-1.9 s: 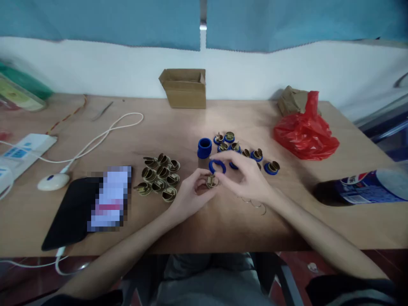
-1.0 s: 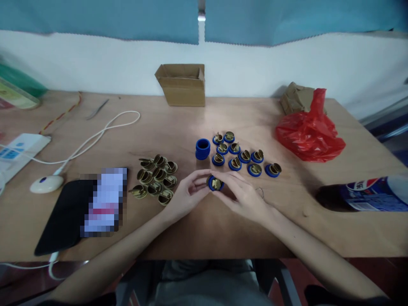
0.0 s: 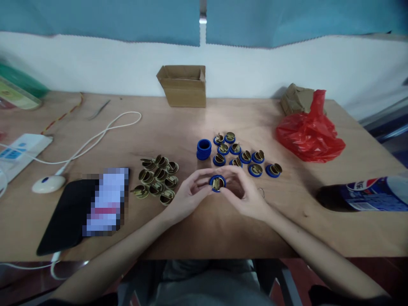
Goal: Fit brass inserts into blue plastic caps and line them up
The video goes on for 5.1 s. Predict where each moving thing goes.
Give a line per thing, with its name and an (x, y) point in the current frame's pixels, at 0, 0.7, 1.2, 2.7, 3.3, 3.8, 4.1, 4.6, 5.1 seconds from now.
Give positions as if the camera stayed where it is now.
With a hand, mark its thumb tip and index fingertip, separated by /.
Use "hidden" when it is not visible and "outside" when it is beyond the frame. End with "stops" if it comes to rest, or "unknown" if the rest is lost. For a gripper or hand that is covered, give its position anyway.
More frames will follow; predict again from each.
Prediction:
blue plastic ring cap: (217, 183) (219, 187) (219, 190) (219, 189) (222, 193) (218, 185) (218, 186) (215, 189) (215, 188)
brass insert: (217, 184) (219, 187) (219, 190) (219, 188) (222, 193) (220, 191) (217, 193) (215, 187) (215, 186)
left hand: (215, 186)/(216, 172) (215, 189)/(218, 178) (216, 190)/(218, 178) (221, 191)/(223, 180) (221, 189)/(228, 187) (218, 187)/(214, 191) (218, 186)/(218, 184) (220, 198)/(215, 183) (219, 196)/(214, 182)
right hand: (221, 188)/(220, 171) (226, 181)/(222, 186) (224, 181)/(226, 190) (225, 184)/(220, 177) (226, 185)/(220, 179) (223, 182)/(225, 189) (220, 189)/(220, 192) (244, 193)/(244, 187) (240, 200)/(237, 193)

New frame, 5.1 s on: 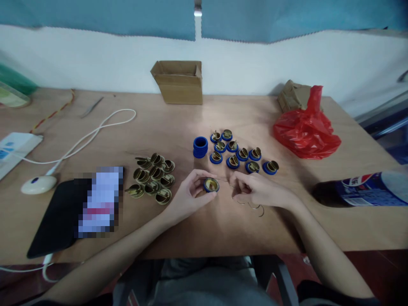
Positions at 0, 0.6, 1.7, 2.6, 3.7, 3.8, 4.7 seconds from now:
blue plastic ring cap: (211, 186) (210, 186) (210, 185) (214, 189) (213, 188) (212, 188) (213, 196)
brass insert: (211, 184) (211, 184) (210, 183) (216, 188) (215, 187) (214, 187) (215, 195)
thin wire retaining ring: hidden hidden (233, 194) (224, 188) (218, 188) (217, 188) hidden
left hand: (215, 194)/(210, 180) (215, 194)/(210, 179) (215, 193)/(209, 179) (219, 201)/(213, 182) (218, 198)/(217, 178) (217, 197)/(217, 178) (210, 197)/(216, 192)
right hand: (237, 198)/(234, 191) (235, 196)/(235, 191) (230, 193)/(230, 198) (224, 186)/(223, 188) (221, 192)/(221, 195) (220, 193)/(219, 195) (227, 196)/(217, 197)

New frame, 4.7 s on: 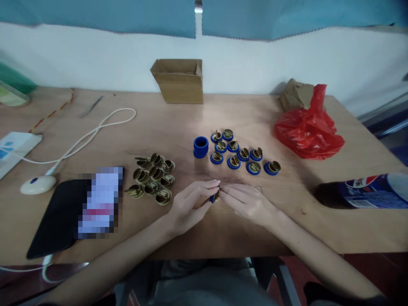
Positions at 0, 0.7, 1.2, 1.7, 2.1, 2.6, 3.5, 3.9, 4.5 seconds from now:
blue plastic ring cap: (214, 196) (212, 193) (210, 194) (213, 194) (213, 192) (220, 179) (220, 166) stops
brass insert: (215, 196) (213, 192) (212, 193) (213, 194) (213, 192) (220, 178) (220, 164) stops
blue cap with brass insert: (233, 162) (233, 162) (233, 162) (233, 162) (233, 162) (233, 162) (231, 157) (228, 153) (228, 153)
left hand: (211, 198)/(217, 193) (216, 197)/(217, 185) (212, 195)/(215, 186) (221, 202)/(220, 183) (220, 199)/(217, 182) (215, 193)/(213, 178) (211, 192)/(214, 189) stops
right hand: (228, 198)/(218, 198) (218, 194)/(218, 192) (211, 205)/(219, 208) (218, 189)/(217, 197) (221, 178)/(223, 188) (223, 179)/(225, 184) (236, 167)/(234, 169) (224, 176)/(219, 169) (223, 177)/(218, 169)

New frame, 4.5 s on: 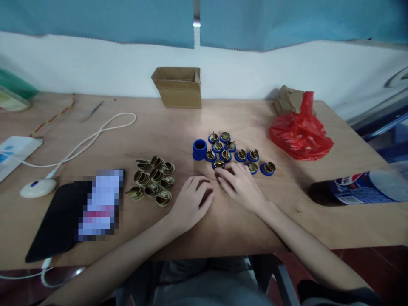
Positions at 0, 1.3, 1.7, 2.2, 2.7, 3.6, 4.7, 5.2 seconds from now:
brass insert: (167, 183) (167, 183) (167, 183) (211, 192) (209, 188) (211, 186) (207, 182) (210, 181)
blue plastic ring cap: (200, 144) (200, 144) (200, 144) (200, 144) (200, 145) (210, 184) (207, 183) (211, 181)
left hand: (210, 193)/(212, 190) (200, 183)/(204, 180) (172, 184)/(164, 179) (211, 194)/(211, 192) (211, 191)/(214, 184) (206, 182)/(204, 173) (202, 180)/(201, 171) (208, 184)/(204, 175)
right hand: (221, 178)/(216, 171) (240, 189)/(242, 189) (239, 190)/(242, 189) (222, 166)/(218, 160) (199, 148)/(197, 138) (212, 193)/(208, 183) (213, 182)/(210, 178) (215, 179)/(214, 176)

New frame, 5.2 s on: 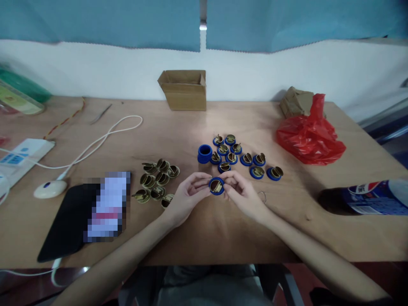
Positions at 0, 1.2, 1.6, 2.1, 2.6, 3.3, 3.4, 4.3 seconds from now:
left hand: (214, 189)/(210, 179) (218, 198)/(213, 179) (213, 186)/(217, 177) (214, 189)/(216, 178) (213, 188)/(213, 185) (214, 188)/(216, 189) (213, 188)/(215, 191) (216, 191)/(212, 181)
right hand: (221, 184)/(219, 181) (222, 187)/(217, 183) (225, 186)/(218, 179) (224, 187)/(219, 185) (225, 185)/(216, 184) (224, 184)/(221, 188) (223, 185)/(220, 187) (251, 190)/(250, 188)

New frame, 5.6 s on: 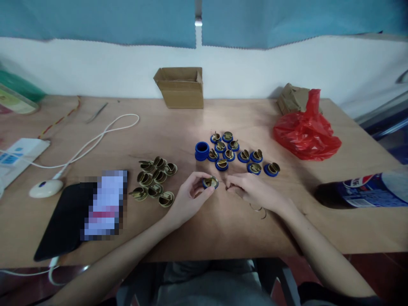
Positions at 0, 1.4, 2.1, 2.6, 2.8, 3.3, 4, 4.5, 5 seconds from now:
brass insert: (210, 182) (213, 186) (214, 188) (214, 189) (215, 189) (215, 192) (215, 191) (214, 192) (214, 194)
blue plastic ring cap: (210, 184) (212, 187) (212, 188) (213, 189) (213, 189) (214, 192) (213, 191) (212, 192) (211, 194)
thin wire retaining ring: (228, 187) (224, 184) (226, 191) (219, 192) (219, 192) (220, 193) hidden hidden hidden
left hand: (213, 188)/(210, 179) (218, 196)/(209, 179) (218, 198)/(212, 179) (219, 199)/(215, 182) (220, 200)/(215, 182) (220, 202)/(218, 184) (221, 202)/(218, 184) (213, 197)/(219, 183) (213, 196)/(217, 188)
right hand: (235, 188)/(232, 193) (222, 181)/(225, 185) (224, 190)/(227, 192) (217, 197)/(223, 195) (217, 196)/(224, 194) (219, 196)/(226, 198) (219, 196)/(225, 198) (221, 194)/(220, 200) (223, 194)/(220, 204)

